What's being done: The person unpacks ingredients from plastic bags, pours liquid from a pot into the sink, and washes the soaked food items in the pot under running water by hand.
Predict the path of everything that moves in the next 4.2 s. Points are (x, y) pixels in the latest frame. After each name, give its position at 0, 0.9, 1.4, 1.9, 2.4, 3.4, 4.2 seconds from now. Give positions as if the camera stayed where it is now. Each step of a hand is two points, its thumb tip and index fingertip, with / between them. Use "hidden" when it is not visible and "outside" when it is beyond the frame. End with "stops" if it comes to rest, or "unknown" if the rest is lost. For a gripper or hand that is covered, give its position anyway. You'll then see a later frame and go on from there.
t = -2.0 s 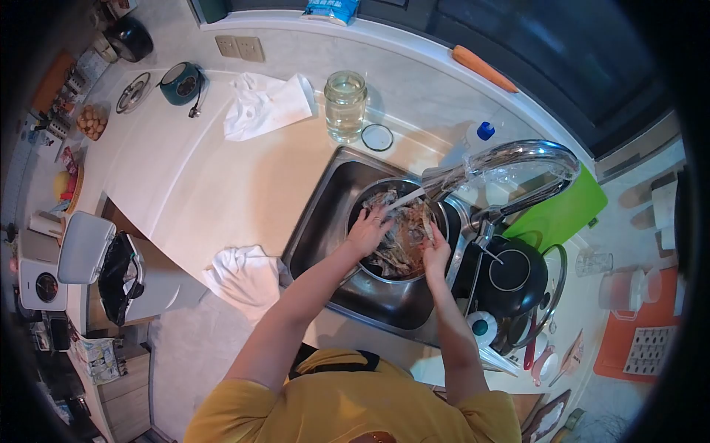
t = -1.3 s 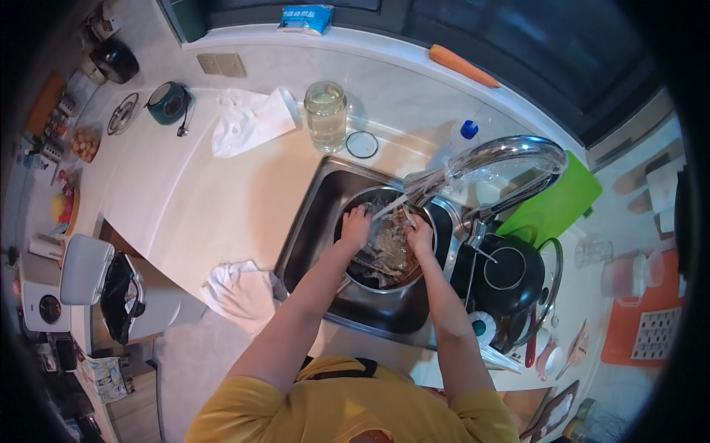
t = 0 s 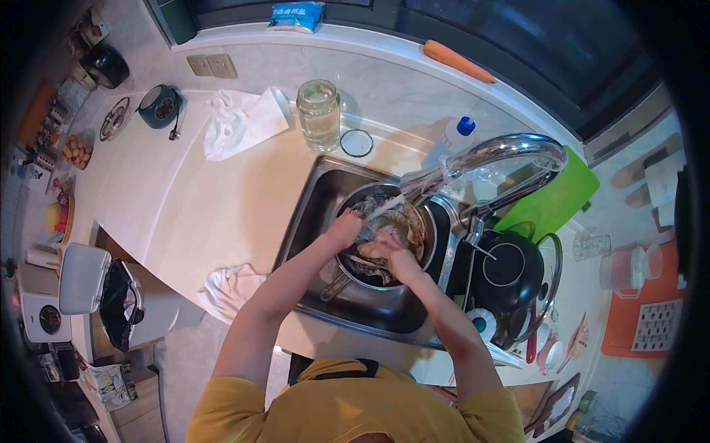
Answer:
left hand: (357, 226)/(358, 227) (356, 244)/(356, 245) (358, 249)/(374, 236) (372, 211)/(378, 224) (354, 243)/(352, 243) (361, 236)/(359, 236) (337, 236)/(328, 214)
right hand: (390, 258)/(375, 243) (404, 250)/(398, 232) (408, 251)/(404, 231) (374, 255)/(362, 246) (368, 247)/(367, 237) (368, 254)/(367, 251) (354, 236)/(354, 215)

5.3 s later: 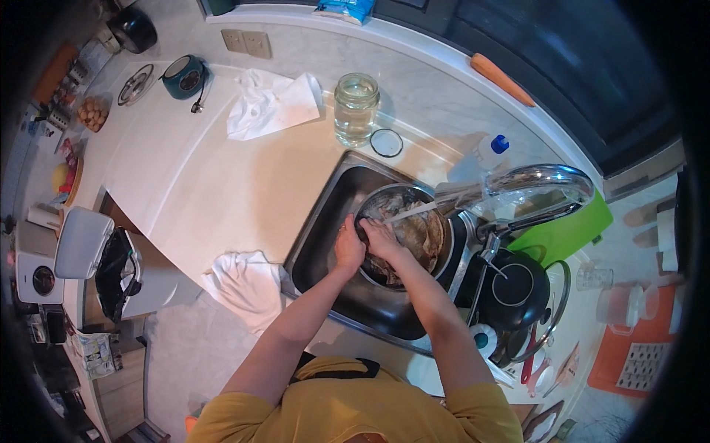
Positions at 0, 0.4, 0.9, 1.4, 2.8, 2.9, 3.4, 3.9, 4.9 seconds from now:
soaked tan slabs of dried food: (408, 236) (408, 236) (404, 235) (408, 234) (407, 243) (404, 246) (391, 245) (390, 248) (401, 244)
right hand: (368, 243)/(362, 223) (373, 246)/(372, 234) (391, 261)/(389, 248) (380, 254)/(375, 240) (377, 260)/(406, 239) (372, 261)/(404, 243) (383, 251)/(415, 226) (395, 239)/(410, 209) (358, 259)/(355, 239)

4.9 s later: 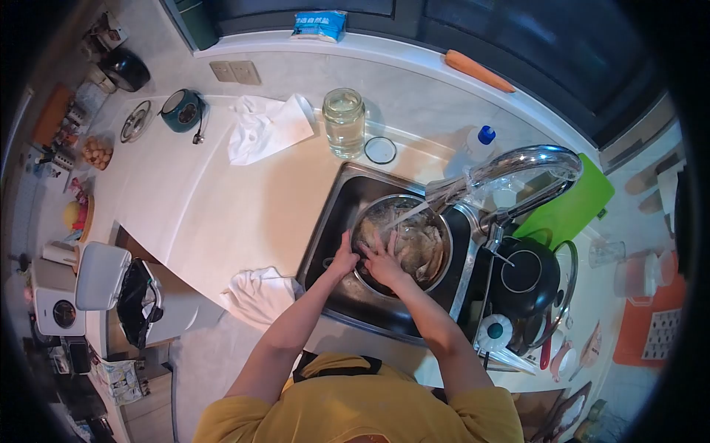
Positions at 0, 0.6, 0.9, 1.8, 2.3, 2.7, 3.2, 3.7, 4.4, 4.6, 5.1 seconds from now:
left hand: (358, 253)/(350, 225) (355, 254)/(349, 235) (353, 253)/(348, 239) stops
right hand: (366, 264)/(361, 246) (434, 230)/(432, 221) (448, 242)/(453, 233) (395, 288)/(383, 269) (372, 276)/(367, 263) (374, 280)/(371, 276) (373, 279)/(373, 280) (383, 260)/(387, 226) (410, 242)/(411, 228) (451, 233)/(457, 232) (445, 253)/(444, 253)

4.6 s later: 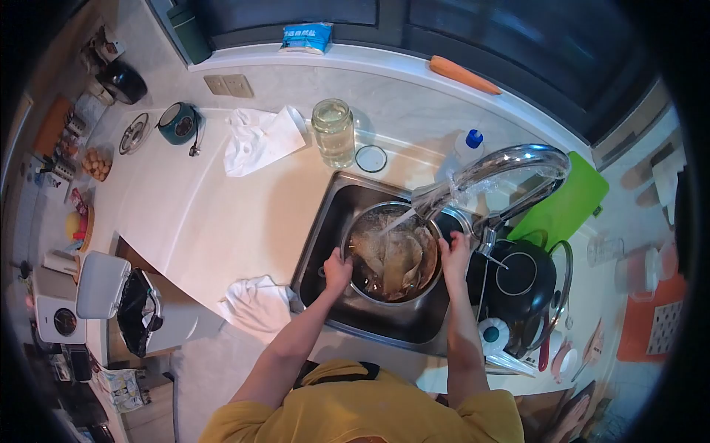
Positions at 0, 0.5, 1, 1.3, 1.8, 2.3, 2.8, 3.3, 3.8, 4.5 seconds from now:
round stainless steel pot: (394, 253) (392, 252) (383, 252) (368, 266) (261, 283) (166, 266) (154, 240) stops
soaked tan slabs of dried food: (394, 257) (392, 257) (383, 257) (368, 271) (256, 290) (161, 270) (150, 243) stops
crumpled white dishcloth: (256, 305) (256, 305) (256, 305) (256, 305) (256, 305) (256, 305) (256, 305) (256, 300) (233, 250) (244, 251)
left hand: (349, 257)/(343, 254) (344, 255)/(339, 250) (321, 262)/(315, 255) (307, 280)/(302, 272) (208, 311)/(203, 310) (136, 295)/(133, 298) (131, 269)/(128, 268) (215, 312)/(209, 296) (217, 275)/(203, 255) (227, 279)/(221, 259)
right hand: (442, 238)/(448, 237) (438, 258)/(437, 258) (439, 256)/(439, 255) (425, 270)/(428, 270) (310, 272)/(312, 274) (189, 245)/(187, 245) (166, 216)/(166, 217) (233, 299)/(235, 307) (205, 223)/(206, 219) (267, 264)/(259, 245)

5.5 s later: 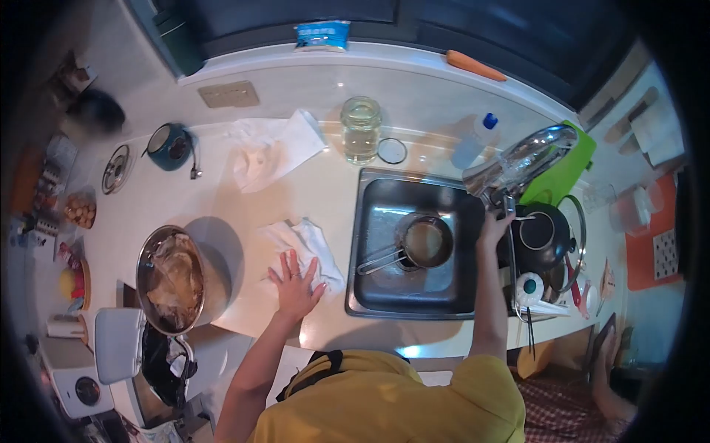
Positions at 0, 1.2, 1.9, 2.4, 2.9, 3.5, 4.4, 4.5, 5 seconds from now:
crumpled white dishcloth: (302, 255) (284, 259) stops
left hand: (323, 285)/(314, 260) (187, 336)/(189, 333) (154, 316)/(153, 318) (155, 315)/(156, 318) (152, 314)/(154, 318) (155, 296)/(163, 291) (181, 277)/(177, 256) (177, 275)/(169, 253) (188, 311)/(186, 299)
right hand: (488, 213)/(514, 212) (200, 244)/(201, 239) (189, 236)/(196, 235) (184, 309)/(181, 306) (184, 307)/(178, 306) (176, 281)/(175, 276) (182, 295)/(179, 289) (183, 300)/(182, 295) (172, 266)/(163, 255)

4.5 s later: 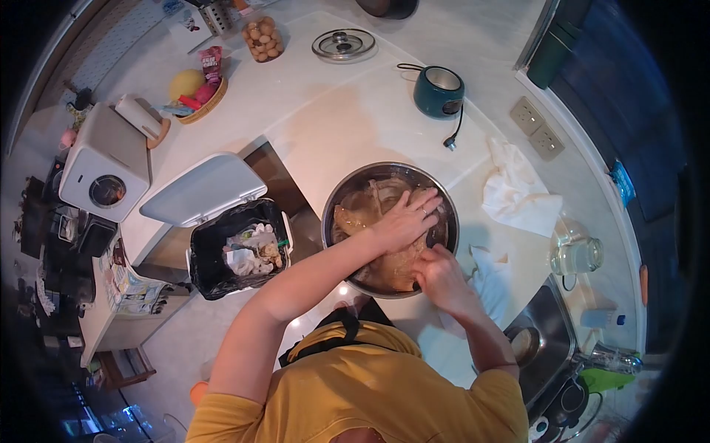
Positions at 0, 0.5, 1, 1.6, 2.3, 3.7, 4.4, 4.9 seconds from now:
soaked tan slabs of dried food: (390, 237) (395, 229) (391, 223) (392, 228) (395, 234) (410, 243) (428, 246) (426, 236)
left hand: (412, 237)/(435, 217) (403, 285)/(411, 273) (399, 293)/(409, 282) (400, 285)/(396, 276) (408, 298)/(399, 290) (435, 304)/(431, 301) (413, 255)/(416, 243) (414, 257)/(415, 244)
right hand: (415, 276)/(419, 270) (419, 226)/(417, 206) (409, 212)/(404, 191) (395, 231)/(373, 209) (411, 225)/(390, 201) (437, 269)/(425, 249) (457, 271)/(456, 265) (452, 259)/(451, 258)

